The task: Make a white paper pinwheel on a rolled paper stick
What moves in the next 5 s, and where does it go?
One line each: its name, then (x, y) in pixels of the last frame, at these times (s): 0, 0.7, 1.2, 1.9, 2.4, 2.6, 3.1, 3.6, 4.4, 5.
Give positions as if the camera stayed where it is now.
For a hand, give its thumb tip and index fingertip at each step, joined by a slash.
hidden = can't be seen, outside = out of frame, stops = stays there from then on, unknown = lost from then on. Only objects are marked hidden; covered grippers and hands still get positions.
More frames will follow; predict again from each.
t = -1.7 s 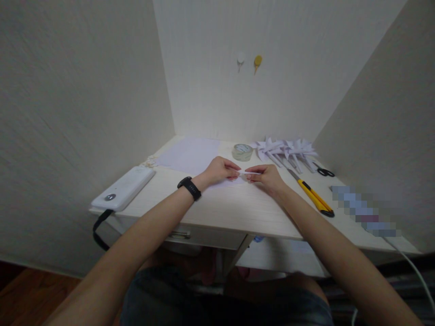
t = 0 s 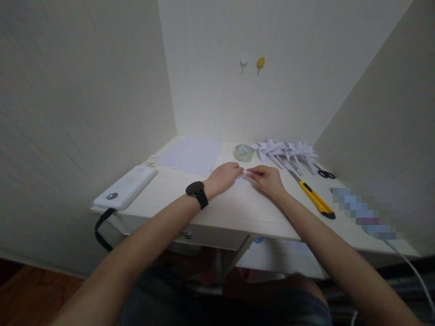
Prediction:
white paper rolled into a stick: (245, 172) (244, 175) (242, 174) (228, 145) (236, 151) (237, 152) (236, 152) (238, 156) (240, 150) (246, 154)
left hand: (241, 174)/(241, 175) (238, 177)/(238, 177) (239, 175)/(235, 176) (229, 151)/(227, 148) (235, 155)/(231, 154) (234, 152)/(232, 155) (234, 153)/(230, 155) (233, 155)/(235, 157) (242, 153)/(239, 154) (247, 155)/(244, 159)
right hand: (247, 173)/(245, 173) (245, 178)/(241, 176) (243, 177)/(239, 175) (238, 156)/(238, 154) (247, 161)/(242, 158) (248, 161)/(244, 157) (246, 161)/(244, 157) (244, 159)/(244, 158) (244, 154)/(244, 159) (294, 172)/(300, 175)

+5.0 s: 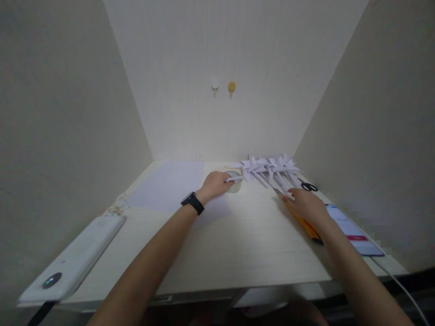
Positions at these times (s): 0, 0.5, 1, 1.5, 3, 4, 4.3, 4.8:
white paper rolled into a stick: (231, 179) (234, 177) (233, 175) (235, 178) (235, 176) (217, 168) (215, 164) (222, 168)
yellow utility knife: (302, 222) (293, 210) (285, 200) (274, 192) (255, 188) (257, 189) (270, 188) (301, 213)
left hand: (233, 182)/(230, 184) (232, 180)/(229, 181) (233, 178)/(230, 180) (232, 180)/(230, 181) (236, 180)/(233, 181) (227, 174)/(225, 178) (227, 165)/(226, 171) (242, 177)/(239, 175)
right hand: (282, 195)/(288, 195) (289, 206)/(293, 211) (280, 200)/(281, 197) (257, 193)/(254, 185) (242, 188)/(238, 180) (245, 191)/(237, 181) (254, 180)/(258, 177) (289, 203)/(292, 202)

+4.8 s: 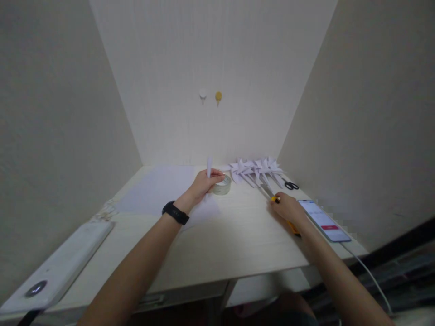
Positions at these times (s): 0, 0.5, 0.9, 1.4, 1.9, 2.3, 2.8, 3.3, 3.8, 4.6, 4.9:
white paper rolled into a stick: (209, 171) (203, 182) (209, 185) (207, 184) (215, 193) (222, 192) (220, 193) (221, 194) (219, 195) stops
yellow utility knife: (283, 209) (282, 212) (283, 219) stops
left hand: (227, 178)/(224, 177) (219, 192)/(220, 189) (220, 198)/(224, 193) (219, 197)/(223, 193) (214, 199)/(220, 196) (220, 194)/(220, 199) (216, 191)/(217, 197) (218, 194)/(220, 193) (218, 195)/(217, 196) stops
right hand: (273, 201)/(276, 200) (275, 202)/(278, 202) (220, 188)/(221, 189) (225, 189)/(224, 193) (213, 187)/(215, 170) (225, 185)/(228, 173) (225, 187)/(228, 178) (221, 192)/(223, 183) (219, 193)/(222, 185) (219, 195)/(221, 188) (221, 191)/(222, 190)

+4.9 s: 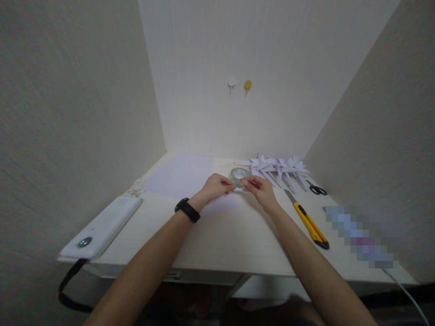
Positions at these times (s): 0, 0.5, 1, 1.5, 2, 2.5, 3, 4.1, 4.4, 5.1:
white paper rolled into a stick: (238, 189) (237, 191) (236, 192) (237, 190) (236, 189) (238, 190) (241, 183) stops
left hand: (235, 188)/(234, 190) (236, 190)/(236, 191) (237, 190)/(236, 192) (236, 189)/(235, 191) (235, 188)/(235, 191) (236, 189)/(238, 190) (233, 182)/(236, 182) (240, 182)/(246, 180) stops
right hand: (242, 183)/(242, 183) (239, 189)/(240, 192) (237, 193)/(238, 191) (237, 191)/(237, 187) (239, 187)/(239, 189) (237, 192)/(236, 191) (244, 185)/(244, 183) (243, 182)/(242, 181) (244, 181)/(242, 182) (244, 182)/(243, 185)

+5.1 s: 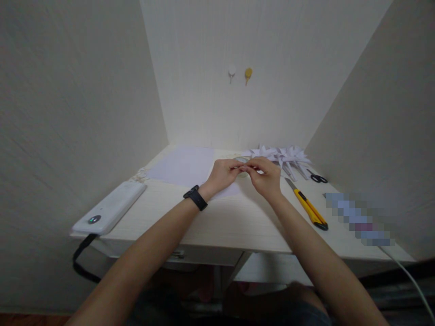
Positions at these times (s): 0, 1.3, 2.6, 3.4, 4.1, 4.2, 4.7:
white paper rolled into a stick: (243, 166) (235, 179) (238, 183) (238, 183) (207, 166) (209, 166) (238, 183)
left hand: (243, 168)/(248, 168) (235, 179)/(236, 182) (237, 182)/(234, 184) (234, 185)/(234, 186) (235, 175)/(237, 177) (238, 174)/(240, 176) (236, 185)/(237, 187)
right hand: (244, 165)/(243, 169) (244, 180)/(239, 181) (241, 184)/(241, 187) (242, 190)/(244, 194) (245, 172)/(244, 177) (241, 173)/(242, 178) (240, 184)/(240, 186)

